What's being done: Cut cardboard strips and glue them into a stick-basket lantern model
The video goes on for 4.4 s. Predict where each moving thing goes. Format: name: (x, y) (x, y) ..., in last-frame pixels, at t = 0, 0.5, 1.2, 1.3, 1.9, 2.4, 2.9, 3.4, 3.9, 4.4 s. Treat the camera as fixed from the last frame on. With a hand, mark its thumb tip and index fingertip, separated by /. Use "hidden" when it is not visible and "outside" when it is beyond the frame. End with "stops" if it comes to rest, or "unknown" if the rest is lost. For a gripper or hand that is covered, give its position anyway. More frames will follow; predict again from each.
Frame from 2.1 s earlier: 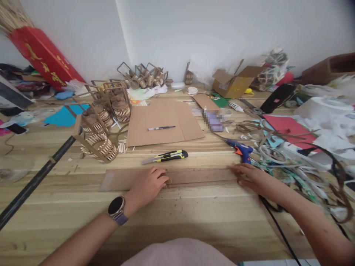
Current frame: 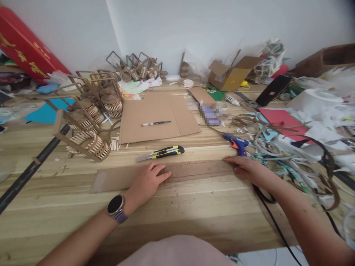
left hand: (160, 176)/(170, 173) (161, 175)/(172, 173) (162, 178)/(167, 174) (160, 179)/(166, 173) (156, 180)/(159, 175) (153, 179)/(158, 174) (152, 178)/(157, 175) (149, 177)/(157, 176) stops

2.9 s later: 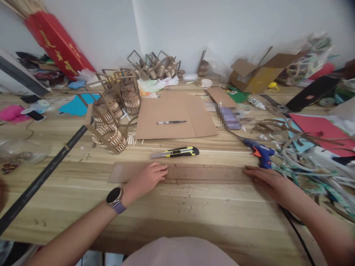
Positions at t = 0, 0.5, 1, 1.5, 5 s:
black and clear pen: (171, 122) (171, 122) (171, 122) (171, 122) (271, 198)
left hand: (165, 176)/(169, 173) (162, 175)/(169, 174) (165, 178)/(169, 175) (164, 176)/(169, 176) (208, 167)/(224, 179)
right hand: (254, 176)/(241, 172) (255, 178)/(242, 172) (253, 177)/(241, 172) (254, 176)/(241, 172) (260, 179)/(253, 175)

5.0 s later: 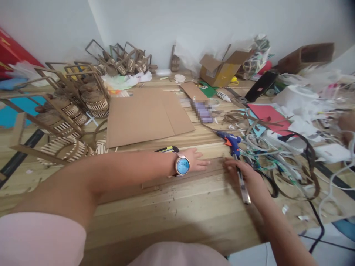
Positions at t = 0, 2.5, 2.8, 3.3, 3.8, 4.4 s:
black and clear pen: (242, 183) (234, 172) (281, 173) (245, 171) (247, 181) (240, 182)
left hand: (189, 163)/(204, 172) (183, 175)/(208, 167) (181, 181)/(210, 170) (180, 177)/(209, 170) (183, 171)/(206, 168) (177, 173)/(183, 179)
right hand: (232, 167)/(227, 164) (225, 169)/(224, 171) (249, 165)/(248, 166) (231, 167)/(231, 171) (231, 166)/(225, 161) (228, 166)/(222, 164)

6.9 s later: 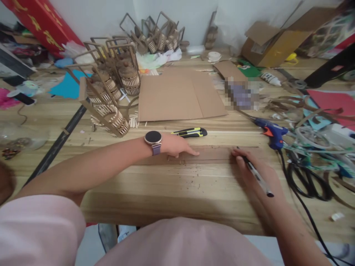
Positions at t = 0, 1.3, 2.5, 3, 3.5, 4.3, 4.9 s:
black and clear pen: (254, 171) (197, 167) (199, 166) (232, 164) (240, 166) (319, 161) (346, 161)
narrow cardboard template strip: (210, 154) (208, 155) hidden (209, 154) (205, 154) (255, 117) (262, 111)
left hand: (177, 154)/(199, 155) (184, 157)/(194, 159) unknown
right hand: (238, 158)/(233, 153) (177, 161)/(177, 164) (177, 161)/(177, 164) (217, 161)/(217, 164) (224, 158)/(220, 154) (283, 145)/(282, 140) (305, 140)/(303, 139)

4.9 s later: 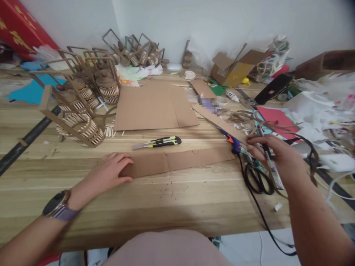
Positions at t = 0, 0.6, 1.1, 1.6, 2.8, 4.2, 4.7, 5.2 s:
black and clear pen: (270, 160) (179, 172) (185, 168) (179, 168) (173, 171) stops
narrow cardboard template strip: (219, 123) (138, 156) (147, 158) (144, 153) (137, 164) (138, 169) stops
left hand: (130, 176)/(131, 165) (111, 171)/(109, 170) (118, 164)/(123, 154) (115, 162)/(124, 157) (104, 175)/(113, 163) (102, 184)/(111, 171) stops
right hand: (246, 146)/(246, 145) (167, 161)/(165, 164) (171, 167)/(172, 161) (174, 159)/(170, 161) (169, 162)/(163, 162) (168, 164)/(162, 165) stops

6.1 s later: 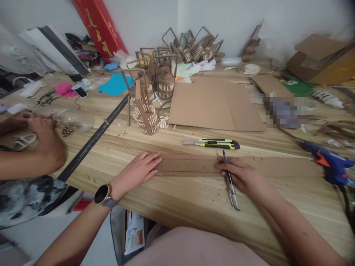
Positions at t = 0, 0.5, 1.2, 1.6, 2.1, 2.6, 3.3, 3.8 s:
left hand: (157, 169)/(162, 159) (157, 170)/(162, 160) (157, 169)/(166, 163) (161, 168)/(174, 165) (161, 170)/(174, 166) stops

